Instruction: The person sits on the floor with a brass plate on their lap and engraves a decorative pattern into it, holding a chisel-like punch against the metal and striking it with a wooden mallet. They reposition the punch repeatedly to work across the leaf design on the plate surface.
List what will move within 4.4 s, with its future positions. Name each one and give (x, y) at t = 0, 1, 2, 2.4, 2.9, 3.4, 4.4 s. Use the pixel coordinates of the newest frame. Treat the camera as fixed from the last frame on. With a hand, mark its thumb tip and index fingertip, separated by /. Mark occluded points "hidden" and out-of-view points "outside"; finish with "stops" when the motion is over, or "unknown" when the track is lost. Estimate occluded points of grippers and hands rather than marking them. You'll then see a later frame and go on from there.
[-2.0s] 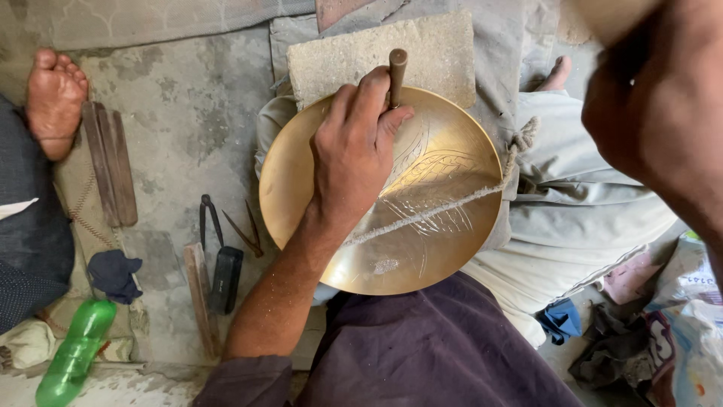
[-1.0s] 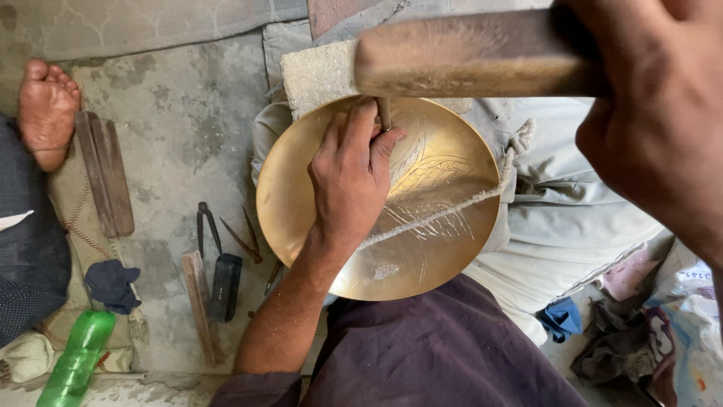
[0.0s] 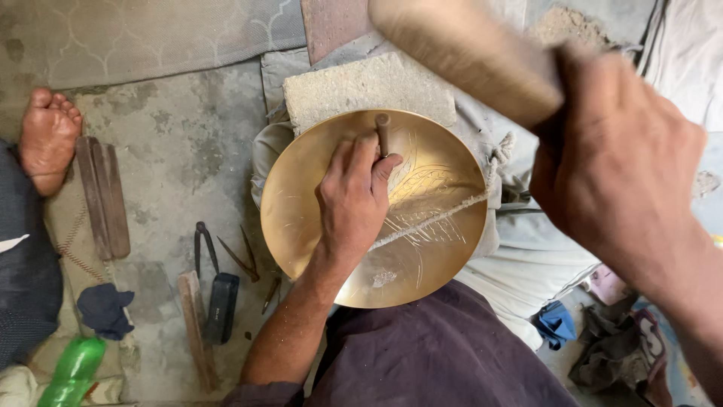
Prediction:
metal engraving punch: (383, 140) (315, 164) (380, 131) (383, 121) (413, 112) (479, 134) (472, 123)
wooden bar mallet: (491, 62) (602, 234) (504, 101) (484, 86) (570, 77) (568, 156) (630, 201)
left hand: (399, 159)/(379, 139) (349, 164)/(329, 158) (410, 116)/(390, 97) (421, 117)/(392, 107) (432, 127)/(411, 100) (445, 124)/(476, 119) (450, 123)/(472, 107)
right hand: (552, 118)/(555, 73) (563, 224)/(585, 206) (612, 102)/(592, 41) (606, 100)/(592, 38) (607, 121)/(606, 66) (581, 206)/(623, 180) (588, 232)/(605, 211)

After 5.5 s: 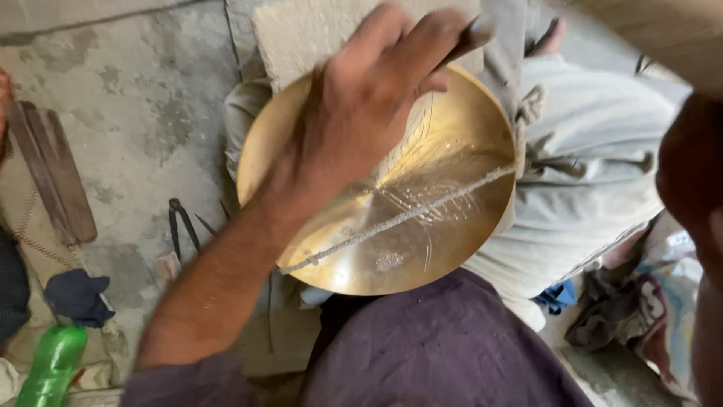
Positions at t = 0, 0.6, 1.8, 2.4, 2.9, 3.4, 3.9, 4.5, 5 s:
metal engraving punch: (458, 50) (409, 66) (384, 120) (391, 110) (488, 103) (498, 118) (379, 51) (408, 62) (408, 61)
wooden bar mallet: (667, 40) outside outside (557, 18) (612, 116) (667, 156) (659, 140) (699, 16) outside
left hand: (441, 70)/(457, 30) (430, 71)/(404, 46) (421, 99)/(394, 81) (424, 98)/(402, 91) (452, 104)/(479, 86) (452, 104)/(489, 98) (425, 72)/(399, 19) (432, 81)/(404, 40) (432, 88)/(401, 46)
right hand: (682, 92)/(681, 39) outside outside outside (643, 138)/(671, 115) (580, 180)/(613, 153) (606, 202)/(638, 178) (654, 88)/(693, 19) (686, 36)/outside

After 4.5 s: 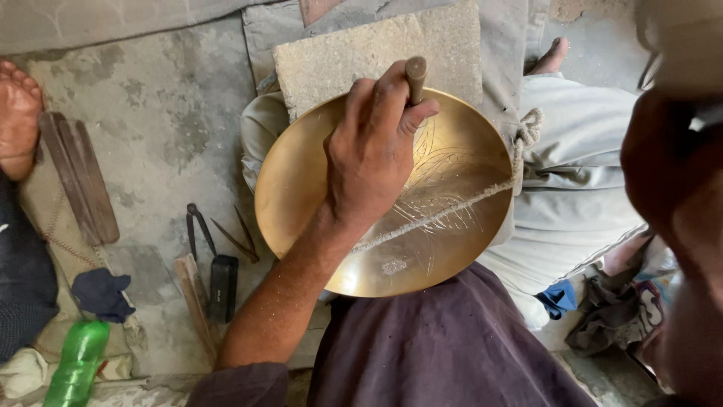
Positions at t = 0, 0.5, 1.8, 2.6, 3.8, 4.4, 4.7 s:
metal engraving punch: (415, 88) (414, 85) (508, 115) (506, 109) (395, 98) (463, 106) (483, 121)
wooden bar mallet: (683, 51) (584, 23) (650, 203) (647, 147) (549, 64) (578, 119) (612, 158)
left hand: (436, 105)/(411, 70) (437, 109)/(408, 72) (457, 102)/(482, 103) (457, 88)/(481, 88) (413, 104)/(392, 74) (433, 113)/(465, 88) (441, 120)/(475, 105)
right hand: (643, 114)/(678, 54) (672, 69)/outside (599, 205)/(658, 176) (607, 164)/(635, 123) (636, 110)/(661, 59) (646, 151)/(656, 117) (568, 177)/(608, 166)

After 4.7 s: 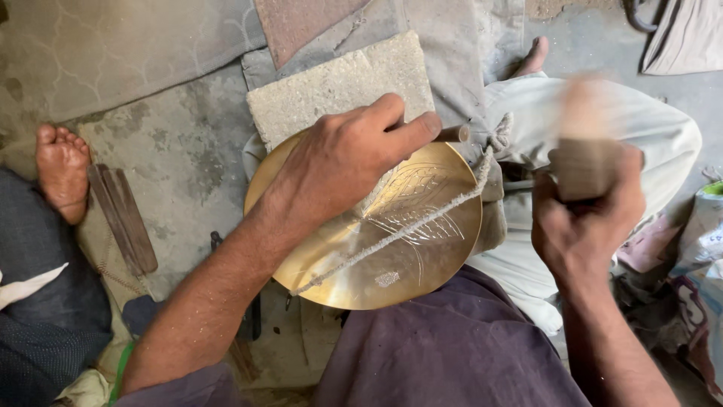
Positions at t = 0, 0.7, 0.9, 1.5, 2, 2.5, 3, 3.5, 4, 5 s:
metal engraving punch: (443, 135) (264, 181) (279, 184) (314, 133) (362, 106) (384, 97) (382, 113) (382, 108) (367, 112) (359, 137)
wooden bar mallet: (585, 153) (669, 181) (650, 199) (663, 191) (705, 88) outside (485, 40) (484, 33) (454, 21) (407, 31)
left hand: (405, 138)/(433, 121) (292, 181)/(271, 162) (305, 181)/(296, 179) (344, 139)/(313, 111) (388, 116)/(355, 84) (399, 115)/(382, 76) (398, 123)/(373, 79) (401, 120)/(374, 96) (388, 122)/(353, 99) (383, 139)/(358, 133)
right hand: (546, 176)/(583, 161) (610, 203)/(642, 182) (601, 205)/(632, 181) (605, 197)/(629, 185) (625, 165)/(659, 124) (589, 64)/outside (588, 30)/outside (576, 22)/outside (557, 20)/outside (553, 46)/outside

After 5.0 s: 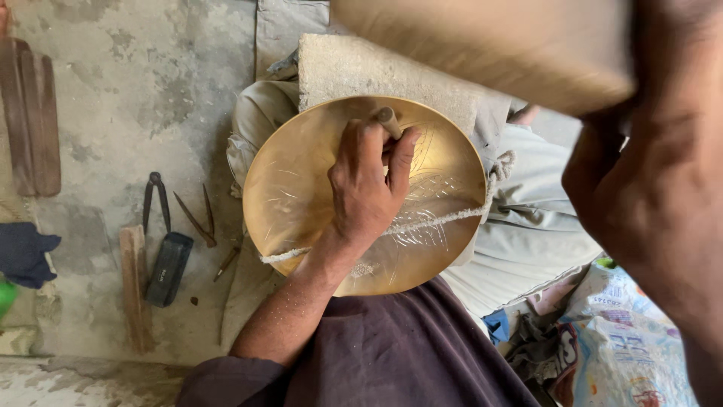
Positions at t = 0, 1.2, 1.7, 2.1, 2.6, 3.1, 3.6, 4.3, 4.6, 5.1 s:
metal engraving punch: (391, 127) (473, 119) (476, 134) (474, 138) (473, 151) (455, 129) (246, 215) (223, 232) (221, 241) (330, 157)
wooden bar mallet: (508, 47) (616, 197) (584, 211) (559, 183) (552, 194) (530, 204) (558, 258) (585, 308) (618, 295) (578, 281)
left hand: (414, 136)/(392, 122) (449, 137)/(469, 109) (442, 134)/(481, 118) (439, 132)/(474, 127) (440, 144)/(471, 137) (434, 147)/(452, 127) (269, 220)/(258, 209) (245, 237)/(225, 218) (244, 245)/(229, 225) (355, 169)/(334, 141)
right hand: (621, 111)/(616, 32) (585, 209)/(605, 184) (555, 209)/(609, 184) (541, 214)/(574, 189) (530, 227)/(555, 205) (518, 241)/(546, 213) (533, 234)/(547, 228) (556, 313)/(556, 266) (564, 310)/(579, 281) (533, 293)/(555, 278)

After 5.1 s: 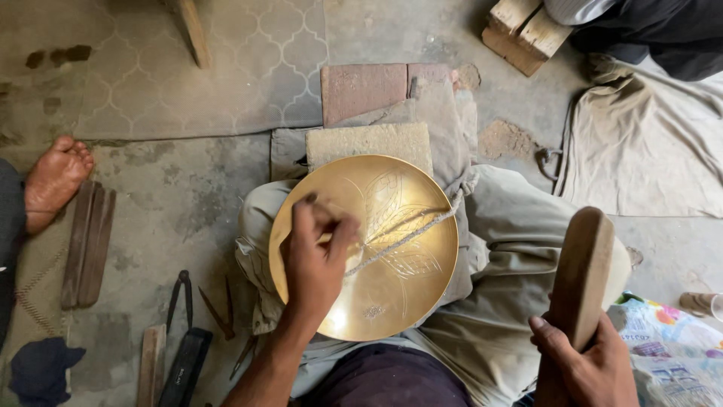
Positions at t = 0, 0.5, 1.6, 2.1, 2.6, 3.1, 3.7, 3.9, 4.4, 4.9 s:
metal engraving punch: (330, 215) (363, 183) (397, 176) (448, 209) (449, 209) (452, 210) (398, 174) (397, 168) (390, 174) (375, 163)
wooden bar mallet: (574, 303) (511, 176) (482, 148) (524, 247) (539, 296) (545, 262) (547, 186) (555, 179) (527, 153) (537, 232)
left hand: (350, 220)/(332, 203) (386, 183)/(369, 186) (409, 193)/(398, 168) (422, 206)/(434, 202) (431, 208)/(451, 196) (435, 212)/(442, 198) (408, 184)/(399, 159) (407, 186)/(400, 152) (401, 188)/(386, 163) (395, 180)/(380, 155)
right hand: (538, 323)/(556, 308) (518, 226)/(544, 172) (541, 187)/(529, 132) (489, 279)/(530, 254) (490, 334)/(530, 318) (490, 291)/(536, 278) (536, 236)/(543, 187) (537, 203)/(531, 152) (534, 175)/(518, 126) (526, 278)/(538, 234)

